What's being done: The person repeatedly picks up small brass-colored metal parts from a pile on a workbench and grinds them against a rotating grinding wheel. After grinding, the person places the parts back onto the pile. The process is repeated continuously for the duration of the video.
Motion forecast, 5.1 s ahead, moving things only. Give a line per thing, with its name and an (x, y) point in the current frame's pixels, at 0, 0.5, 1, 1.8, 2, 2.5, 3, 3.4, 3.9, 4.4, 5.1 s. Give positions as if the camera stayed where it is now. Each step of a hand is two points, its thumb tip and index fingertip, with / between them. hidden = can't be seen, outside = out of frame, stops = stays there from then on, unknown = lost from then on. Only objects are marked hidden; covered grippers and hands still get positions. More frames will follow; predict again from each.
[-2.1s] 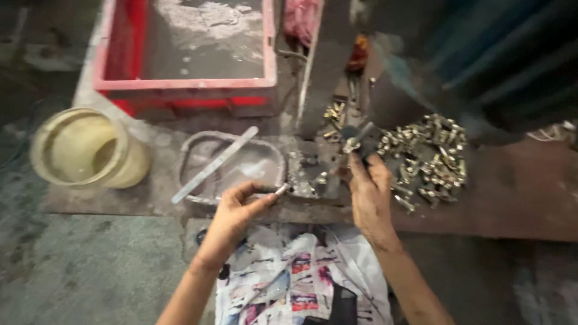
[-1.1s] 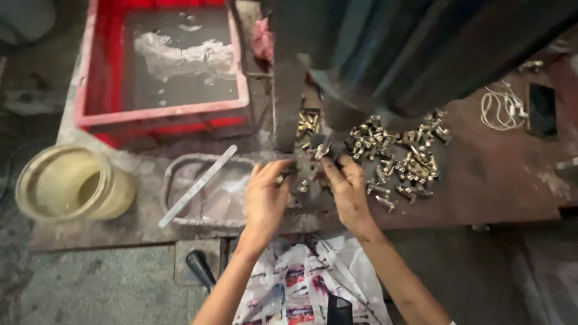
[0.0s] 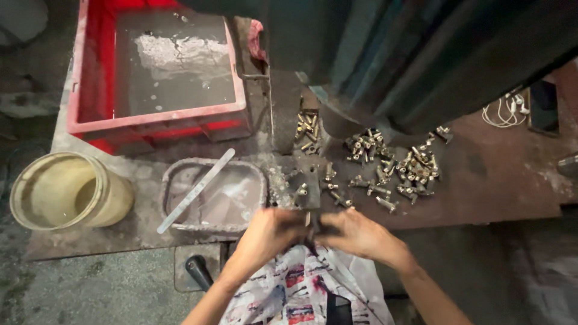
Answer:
black holder block: (320, 226) (315, 174) (331, 160) (323, 148) (331, 152) (328, 140) (328, 140) (329, 152) (350, 148) (376, 153) (374, 157)
brass valve body: (301, 190) (310, 174) (320, 156) (317, 151) (321, 155) (320, 145) (323, 146) (319, 149) (316, 147) hidden hidden
brass valve body: hidden hidden hidden hidden (318, 197) (310, 194) (303, 190) (298, 188) stops
small dark-handled tool: hidden hidden hidden hidden hidden hidden hidden hidden (241, 210) (272, 221) hidden
left hand: (299, 224)/(303, 211) (301, 191)/(301, 169) (317, 195)/(322, 178) (328, 228)/(333, 208) (316, 206)/(332, 188) (312, 207)/(322, 189) (310, 206)/(326, 187) (295, 226)/(301, 210) (242, 213)/(244, 206) (280, 219)/(277, 212) (333, 179)/(336, 168)
right hand: (321, 229)/(317, 218) (310, 189)/(310, 173) (322, 160)/(316, 158) (323, 161)/(313, 157) (324, 161)/(314, 154) (323, 159)/(314, 154) (326, 157)/(314, 151) (319, 158)/(315, 158) (335, 152)/(334, 146) (363, 160)/(371, 146) (362, 169)/(366, 161)

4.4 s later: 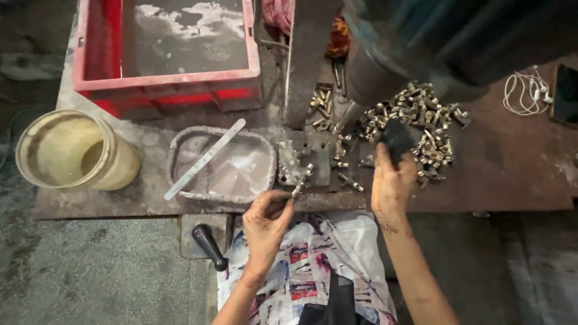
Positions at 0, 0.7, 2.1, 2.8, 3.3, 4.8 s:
black holder block: (396, 139) (391, 144) (346, 129) (347, 138) (343, 139) (332, 210)
brass valve body: hidden hidden (336, 128) (336, 133) (333, 135) (322, 204)
small dark-handled tool: (283, 202) hidden (307, 154) (298, 163) (290, 169) hidden
left hand: (291, 200)/(288, 193) (346, 164)/(351, 153) (315, 188)/(317, 160) (302, 181)/(301, 149) (305, 173)/(301, 159) (317, 211)/(318, 199)
right hand: (382, 146)/(391, 132) (377, 156)/(382, 147) (334, 143)/(329, 142) (330, 148)/(328, 148) (335, 146)/(328, 149) (333, 215)/(331, 201)

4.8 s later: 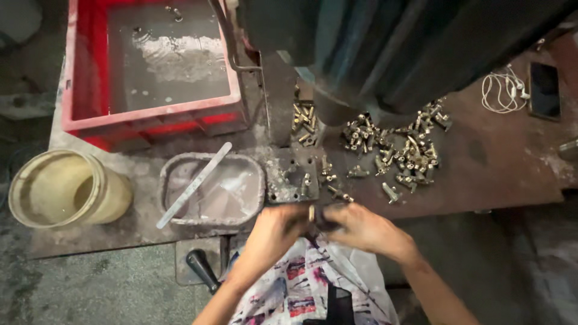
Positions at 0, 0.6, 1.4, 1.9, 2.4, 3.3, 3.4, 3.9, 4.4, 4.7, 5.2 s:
black holder block: (322, 218) (322, 163) (326, 139) (328, 144) (324, 140) (330, 140) (331, 139) (325, 139) (324, 143) (324, 150) (327, 148)
brass valve body: (306, 181) (312, 166) (320, 143) (319, 150) (316, 144) (318, 143) (318, 141) (313, 140) (314, 142) (314, 149) (316, 149)
small dark-handled tool: hidden hidden hidden hidden hidden (245, 203) (230, 201) (270, 205) (275, 184) (288, 166) (269, 200)
left hand: (306, 221)/(307, 209) (309, 177)/(309, 157) (337, 196)/(329, 173) (316, 202)/(331, 181) (334, 186)/(341, 171) (247, 203)/(252, 196) (245, 203)/(248, 195) (279, 205)/(276, 196) (279, 190)/(275, 178) (286, 174)/(285, 159) (282, 204)/(279, 190)
right hand: (324, 224)/(321, 209) (317, 174)/(313, 163) (328, 153)/(316, 147) (325, 156)/(314, 148) (322, 155)/(309, 147) (321, 151)/(314, 149) (321, 153)/(313, 150) (314, 151)/(307, 149) (316, 155)/(309, 148) stops

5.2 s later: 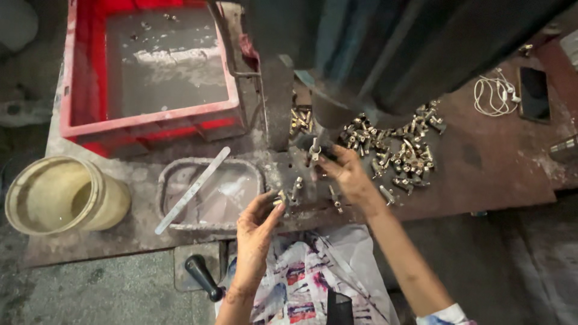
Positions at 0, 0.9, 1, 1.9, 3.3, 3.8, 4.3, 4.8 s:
black holder block: (325, 151) (319, 155) (321, 154) (304, 176) (325, 142) stops
brass valve body: (297, 185) (297, 185) (297, 185) hidden (316, 146) (320, 143) (313, 145) (316, 142)
brass valve body: hidden hidden hidden hidden (346, 207) (304, 190) (299, 179) (299, 179)
small dark-handled tool: (268, 204) hidden hidden hidden hidden hidden hidden (229, 197)
left hand: (282, 207)/(278, 193) (281, 198)/(269, 177) (282, 185)/(268, 164) (231, 173)/(226, 159) (341, 213)/(342, 202) (296, 203)/(300, 179) (334, 188)/(339, 171) (233, 215)/(241, 201)
right hand: (317, 158)/(307, 153) (314, 165)/(308, 158) (315, 164)/(309, 157) (310, 194)/(303, 183) (321, 154)/(311, 150) (326, 154)/(312, 147) (321, 154)/(314, 146) (319, 152)/(313, 145)

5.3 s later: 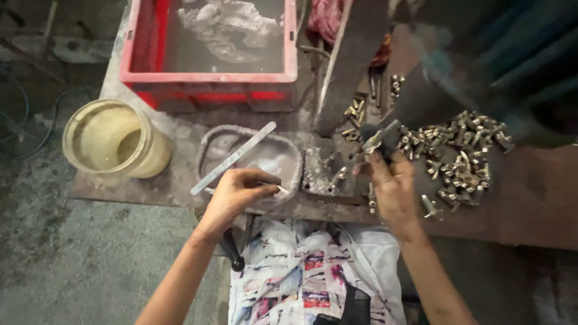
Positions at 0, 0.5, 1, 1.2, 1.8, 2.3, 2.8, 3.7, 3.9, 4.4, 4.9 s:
black holder block: (384, 142) (378, 145) (375, 149) (374, 152) (373, 150) (359, 169) (352, 173) (361, 146) (368, 148) (378, 142) (382, 136)
brass valve body: (371, 144) (367, 145) (366, 147) (363, 150) (362, 147) (348, 168) hidden hidden hidden hidden hidden
brass valve body: (340, 176) (340, 176) (340, 176) (340, 176) hidden hidden hidden (350, 140) (355, 142) (365, 142) (372, 139)
brass valve body: hidden hidden hidden hidden hidden hidden hidden hidden hidden (370, 210) (339, 181)
small dark-handled tool: (264, 184) (314, 200) (326, 170) (330, 159) hidden hidden hidden hidden hidden hidden hidden
left hand: (273, 190)/(278, 182) (322, 199)/(323, 189) (328, 174)/(330, 152) (329, 173)/(331, 156) (337, 182)/(328, 156) (331, 175)/(333, 158) (303, 168)/(308, 147) (412, 174)/(432, 158) (427, 167)/(439, 156) (357, 225)/(365, 200) (327, 195)/(337, 169)
right hand: (371, 152)/(365, 144) (369, 155)/(360, 148) (368, 157)/(362, 145) (367, 157)/(362, 144) (366, 161)/(360, 152) (354, 184)/(354, 176) (353, 189)/(353, 172) (355, 154)/(366, 141) (359, 155)/(361, 144) (372, 154)/(359, 142) (375, 152)/(362, 136)

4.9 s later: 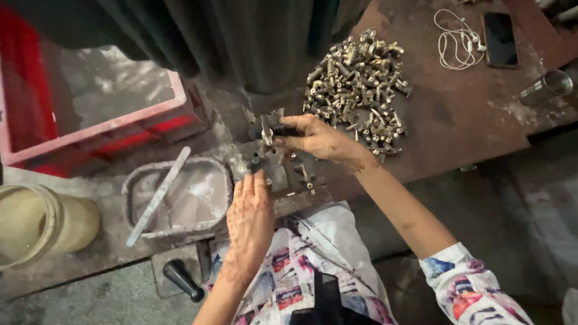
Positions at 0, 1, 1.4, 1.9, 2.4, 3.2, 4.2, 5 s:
black holder block: (277, 129) (272, 138) (277, 141) (272, 136) (284, 140) (273, 141) (278, 142) (277, 148)
brass valve body: (267, 135) (262, 141) (265, 142) (262, 133) (269, 138) (254, 146) (262, 145) (263, 147)
small dark-handled tool: hidden hidden hidden hidden (228, 212) (211, 220) (247, 175) (220, 204)
left hand: (262, 201)/(260, 173) (344, 223)/(346, 216) (350, 186)/(353, 171) (306, 191)/(306, 171) (237, 221)/(239, 210) (221, 220)/(221, 210) (253, 183)/(249, 170) (239, 200)/(226, 180)
right hand: (276, 146)/(261, 136) (271, 149)/(274, 132) (274, 151)/(280, 131) (266, 156)/(282, 142) (276, 148)/(270, 142) (270, 150)/(261, 142) (272, 153)/(264, 147) (275, 157)/(268, 151)

